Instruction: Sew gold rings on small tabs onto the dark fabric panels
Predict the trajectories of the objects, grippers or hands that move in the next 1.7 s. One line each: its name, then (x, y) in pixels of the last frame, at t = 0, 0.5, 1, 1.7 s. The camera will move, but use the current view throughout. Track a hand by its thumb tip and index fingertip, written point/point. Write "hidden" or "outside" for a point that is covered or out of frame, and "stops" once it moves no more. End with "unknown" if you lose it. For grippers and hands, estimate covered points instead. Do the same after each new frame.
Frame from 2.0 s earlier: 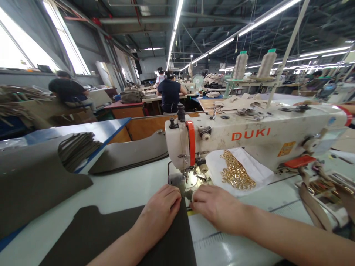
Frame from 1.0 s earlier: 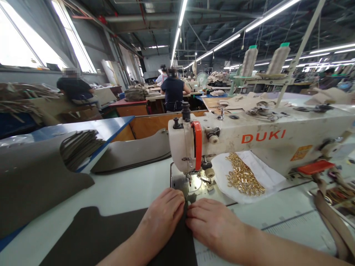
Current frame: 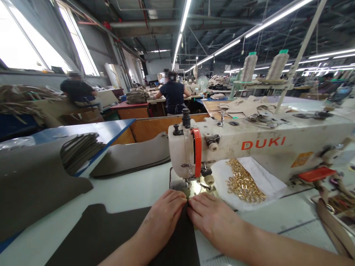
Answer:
dark fabric panel: (130, 236) (139, 215) (139, 213) (134, 221)
left hand: (184, 201)/(190, 206) (187, 188)/(192, 192) (188, 185)/(191, 190) (181, 200)/(191, 193)
right hand: (193, 221)/(189, 214) (195, 207)/(190, 201) (196, 205)/(191, 201) (194, 214)/(189, 208)

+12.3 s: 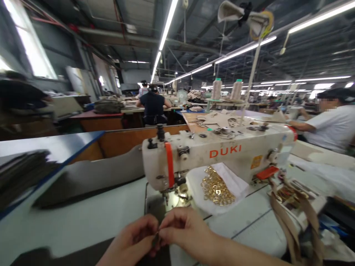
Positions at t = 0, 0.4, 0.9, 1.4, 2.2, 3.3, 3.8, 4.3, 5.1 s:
dark fabric panel: (100, 257) (100, 257) (100, 257) (100, 257) outside outside outside outside outside
small dark fabric tab: (155, 240) (155, 242) (159, 234) (155, 237) (150, 226) hidden hidden hidden hidden
left hand: (158, 240)/(152, 243) (149, 251)/(149, 247) (157, 241)/(155, 237) (152, 240)/(154, 238) (144, 243)/(153, 224) (154, 232)/(157, 242) (156, 232)/(159, 240) (155, 233)/(159, 241) (153, 232)/(156, 240)
right hand: (155, 239)/(160, 238) (161, 244)/(161, 249) (165, 237)/(164, 243) (163, 237)/(161, 236) (165, 233)/(161, 236) (169, 233)/(166, 237) (168, 235)/(167, 239) (179, 251)/(175, 250) (164, 264)/(163, 265)

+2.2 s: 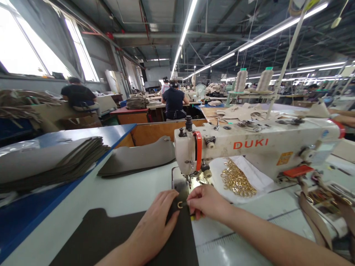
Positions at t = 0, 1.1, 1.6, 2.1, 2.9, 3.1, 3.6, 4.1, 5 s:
dark fabric panel: (126, 236) (131, 243) (136, 236) (138, 237) (140, 228) (141, 227) (143, 221) (145, 219) (140, 225)
left hand: (174, 210)/(181, 198) (182, 204)/(185, 212) (184, 204)/(186, 211) (183, 204)/(186, 211) (181, 203)/(184, 210) (181, 204)/(184, 210) (184, 201)/(186, 208) stops
right hand: (191, 207)/(188, 208) (194, 208)/(191, 210) (193, 209)/(192, 212) (202, 222)/(199, 221) (191, 228)/(190, 230) (191, 227)/(190, 230) (191, 228)/(190, 229) (191, 227)/(191, 230) (191, 222)/(186, 215)

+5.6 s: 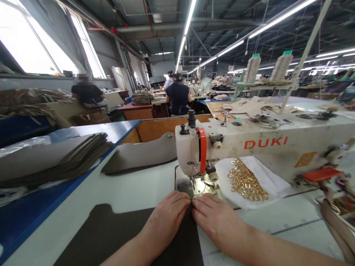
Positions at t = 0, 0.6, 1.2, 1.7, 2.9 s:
dark fabric panel: (133, 236) (145, 209) (146, 206) (142, 213) (146, 208)
left hand: (188, 202)/(193, 207) (191, 186)/(196, 189) (191, 182)/(195, 187) (186, 191)/(194, 187) (185, 193)/(192, 187)
right hand: (195, 221)/(192, 216) (200, 204)/(196, 200) (200, 200)/(195, 196) (197, 208)/(193, 205) (197, 207)/(193, 203)

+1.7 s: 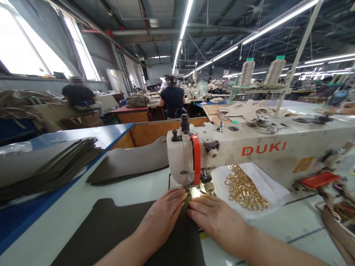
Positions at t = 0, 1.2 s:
dark fabric panel: (130, 231) (136, 224)

